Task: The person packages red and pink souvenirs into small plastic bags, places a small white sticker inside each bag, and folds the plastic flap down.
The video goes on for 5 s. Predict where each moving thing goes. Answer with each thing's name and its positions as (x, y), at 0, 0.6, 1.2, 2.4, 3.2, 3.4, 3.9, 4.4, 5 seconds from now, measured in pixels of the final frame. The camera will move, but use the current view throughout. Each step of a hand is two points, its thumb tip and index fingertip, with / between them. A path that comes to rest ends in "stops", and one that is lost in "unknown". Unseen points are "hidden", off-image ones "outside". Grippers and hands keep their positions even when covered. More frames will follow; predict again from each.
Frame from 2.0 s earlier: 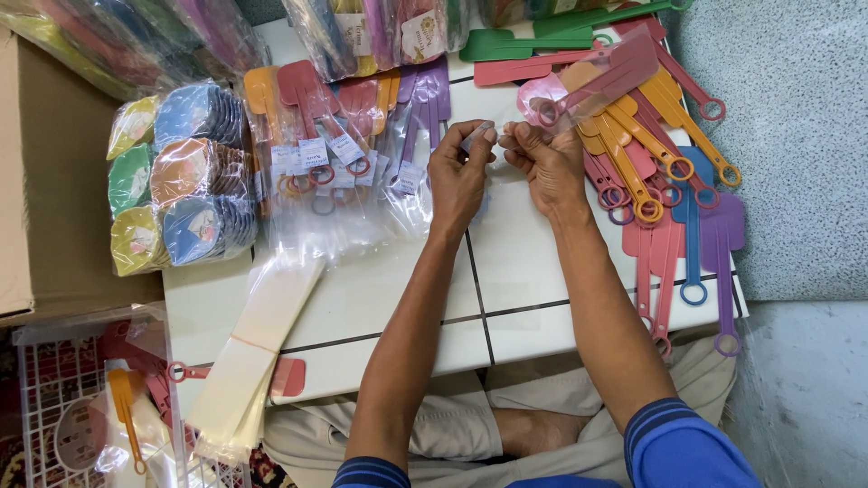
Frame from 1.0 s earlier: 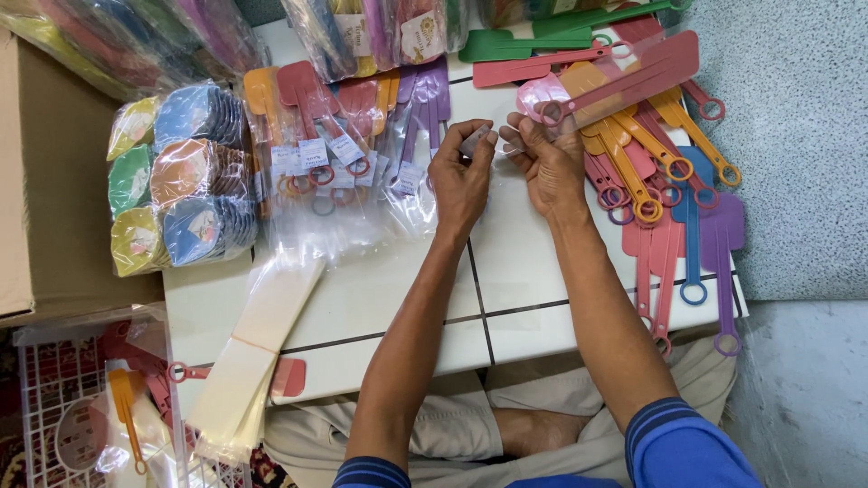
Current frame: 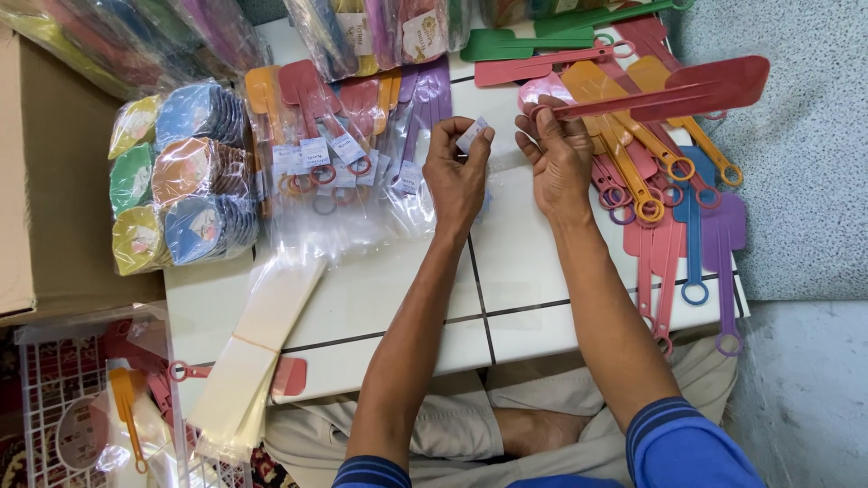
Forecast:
red spatula souvenir in clear bag: (658, 95) (644, 94) (621, 87) (619, 99) (617, 97) (616, 99) (613, 93) (612, 94) (605, 99)
small white sticker: (472, 134) (512, 135) (505, 128) (513, 122) (513, 118) (514, 117) (520, 115) (522, 114) (528, 114)
left hand: (486, 129)/(475, 125) (507, 136)/(504, 131) (504, 134)/(505, 119) (499, 132)/(490, 120) (499, 131)/(492, 118) (500, 131)/(495, 119) (504, 132)/(497, 116) stops
right hand: (545, 110)/(543, 99) (542, 112)/(543, 99) (516, 123)/(535, 102) (537, 113)/(538, 104) (535, 110)/(536, 100) (536, 109)/(537, 99) (538, 111)/(538, 99) (543, 110)/(539, 99) (568, 103)/(551, 94)

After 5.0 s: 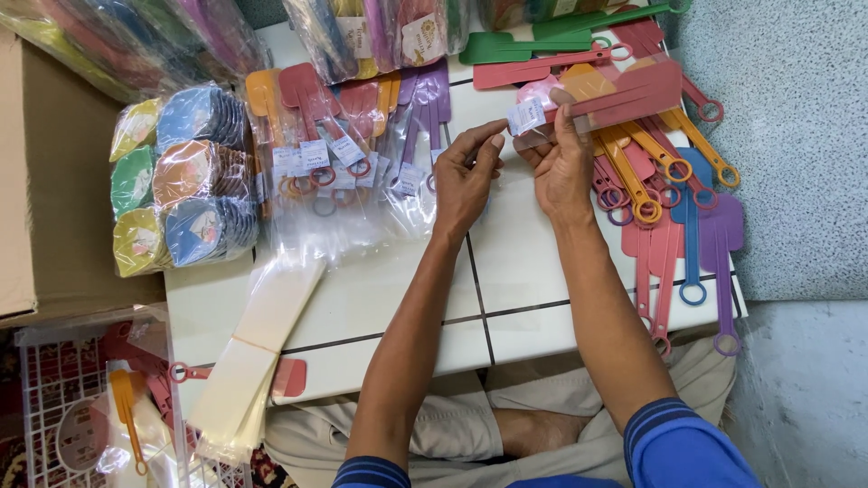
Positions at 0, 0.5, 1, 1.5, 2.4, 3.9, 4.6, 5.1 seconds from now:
red spatula souvenir in clear bag: (602, 102) (603, 102) (603, 100) (603, 96) (565, 74) (439, 112) (432, 107) (413, 108)
small white sticker: (526, 117) (527, 117) (529, 117) (529, 114) (529, 141) hidden hidden hidden
left hand: (499, 138)/(501, 122) (501, 138)/(502, 118) (504, 140)/(507, 121) (502, 141)/(508, 123) (538, 158)/(520, 127) (443, 147)/(441, 120) (467, 132)/(434, 132) (443, 144)/(410, 127)
right hand: (565, 106)/(549, 97) (563, 105)/(547, 104) (564, 105)/(548, 104) (532, 120)/(558, 87) (538, 119)/(538, 100) (471, 199)/(461, 172) (474, 191)/(459, 167) (466, 195)/(452, 164)

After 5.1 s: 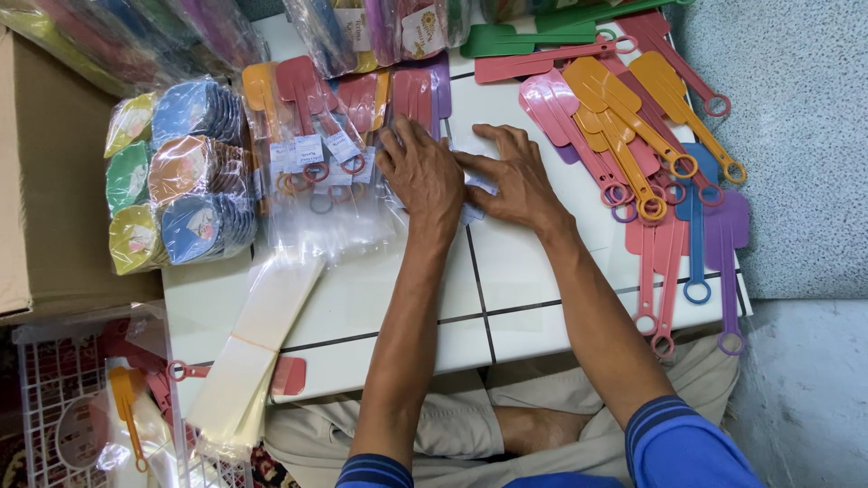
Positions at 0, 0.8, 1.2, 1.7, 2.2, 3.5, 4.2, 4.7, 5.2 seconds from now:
red spatula souvenir in clear bag: (412, 103) (421, 106) (418, 101) (417, 104) (416, 104) (424, 121) stops
clear plastic bag: hidden hidden hidden hidden hidden hidden hidden (537, 99) (540, 74)
left hand: (444, 140)/(409, 122) (455, 144)/(438, 118) (447, 145)/(429, 120) (453, 148)/(443, 129) (439, 146)/(435, 124) (533, 294)/(521, 229) (528, 259)/(524, 257) (486, 119)/(472, 123) (499, 134)/(493, 129)
right hand: (467, 192)/(452, 160) (484, 187)/(469, 149) (475, 190)/(463, 154) (474, 181)/(469, 146) (475, 174)/(464, 154) (536, 118)/(525, 99) (531, 115)/(521, 101) (485, 151)/(486, 135) (540, 103)/(528, 105)

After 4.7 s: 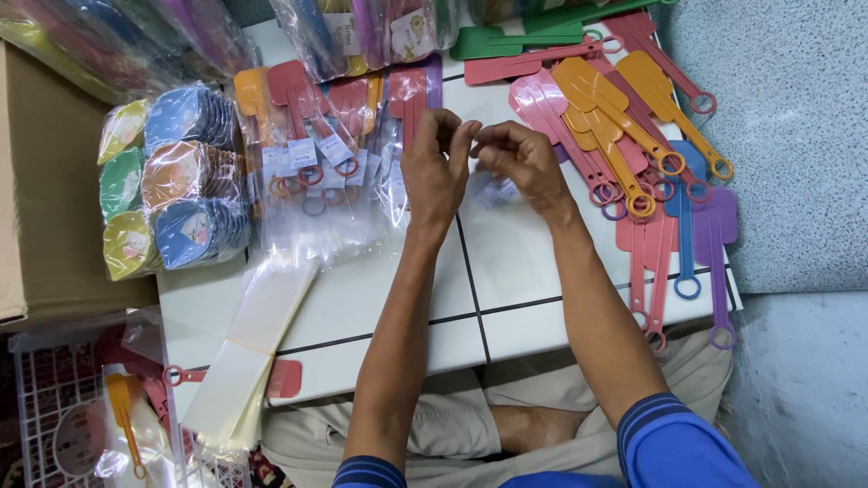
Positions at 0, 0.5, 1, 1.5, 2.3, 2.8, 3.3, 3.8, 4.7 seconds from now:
pink-red spatula souvenir: (525, 62) (525, 62) (525, 62) (525, 62) (525, 62) (525, 62) (525, 62) (525, 62) (490, 92)
clear plastic bag: (522, 102) (524, 76) (536, 72) (531, 82) (530, 75) (533, 76) (536, 79) (578, 85) (571, 84)
left hand: (472, 122)/(458, 126) (486, 136)/(479, 132) (480, 134)/(474, 130) (475, 129)/(476, 121) (480, 131)/(482, 126) (480, 129)/(482, 124) (480, 129)/(479, 122) (488, 140)/(478, 122) (462, 115)/(432, 98)
right hand: (473, 153)/(474, 137) (525, 105)/(514, 107) (491, 133)/(492, 122) (490, 139)/(498, 117) (490, 137)/(498, 124) (490, 133)/(494, 125) (489, 133)/(496, 129) (518, 113)/(526, 112) (526, 108)/(531, 110)

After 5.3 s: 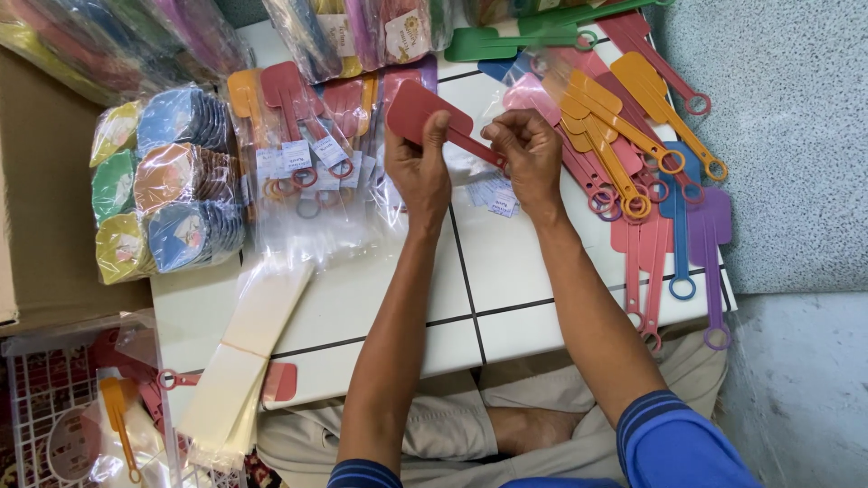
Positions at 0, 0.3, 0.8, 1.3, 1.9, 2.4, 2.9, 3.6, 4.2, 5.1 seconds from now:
pink-red spatula souvenir: (442, 129) (436, 117) (498, 129) (476, 137) (483, 139) (482, 136) (479, 135) (495, 139) (511, 130) (531, 106)
clear plastic bag: (540, 89) (568, 87) (581, 87) (563, 86) (581, 84) (578, 83) stops
left hand: (444, 113)/(429, 109) (466, 120)/(479, 123) (494, 142)/(490, 106) (514, 133)/(481, 103) (506, 146)/(510, 121) (497, 142)/(500, 117) (495, 140)/(494, 115) (516, 147)/(485, 107) (501, 149)/(471, 124) (467, 132)/(472, 116)
right hand: (486, 123)/(495, 120) (514, 111)/(523, 113) (538, 102)/(544, 103) (502, 115)/(510, 111) (538, 102)/(540, 104) (534, 100)/(536, 106) (527, 100)/(528, 102) (521, 110)/(527, 99) (542, 100)/(547, 97) (542, 103)/(539, 89)

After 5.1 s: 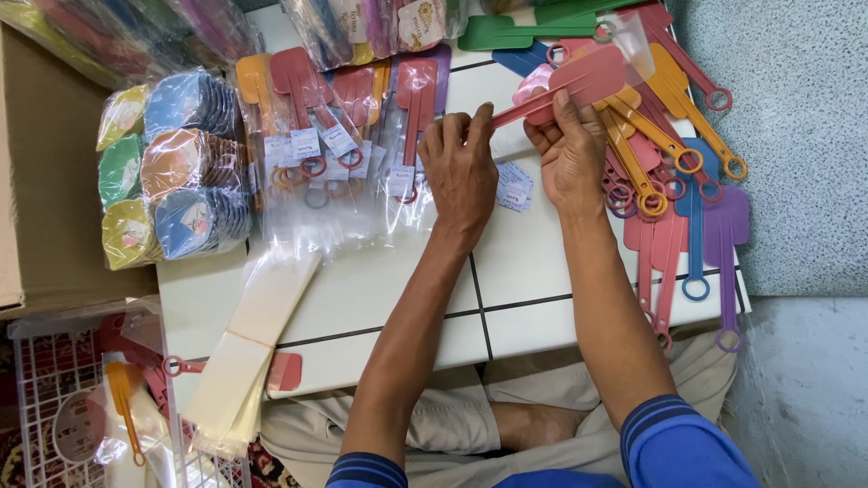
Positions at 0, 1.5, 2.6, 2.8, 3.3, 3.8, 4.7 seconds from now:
pink-red spatula souvenir: (549, 99) (557, 98) (610, 85) (611, 85) (637, 79) (652, 86) (649, 87)
clear plastic bag: (594, 73) (611, 88) (601, 91) (601, 91) (610, 90) (622, 93) (622, 94)
left hand: (483, 124)/(488, 108) (453, 109)/(450, 100) (501, 121)/(506, 107) (501, 124)/(504, 104) (507, 126)/(512, 120) (511, 163)/(496, 150) (508, 166)/(504, 157)
right hand: (561, 97)/(558, 81) (562, 95)/(562, 78) (542, 103)/(543, 83) (517, 116)/(536, 86) (528, 108)/(551, 89) (541, 98)/(566, 88) (545, 99)/(564, 92)

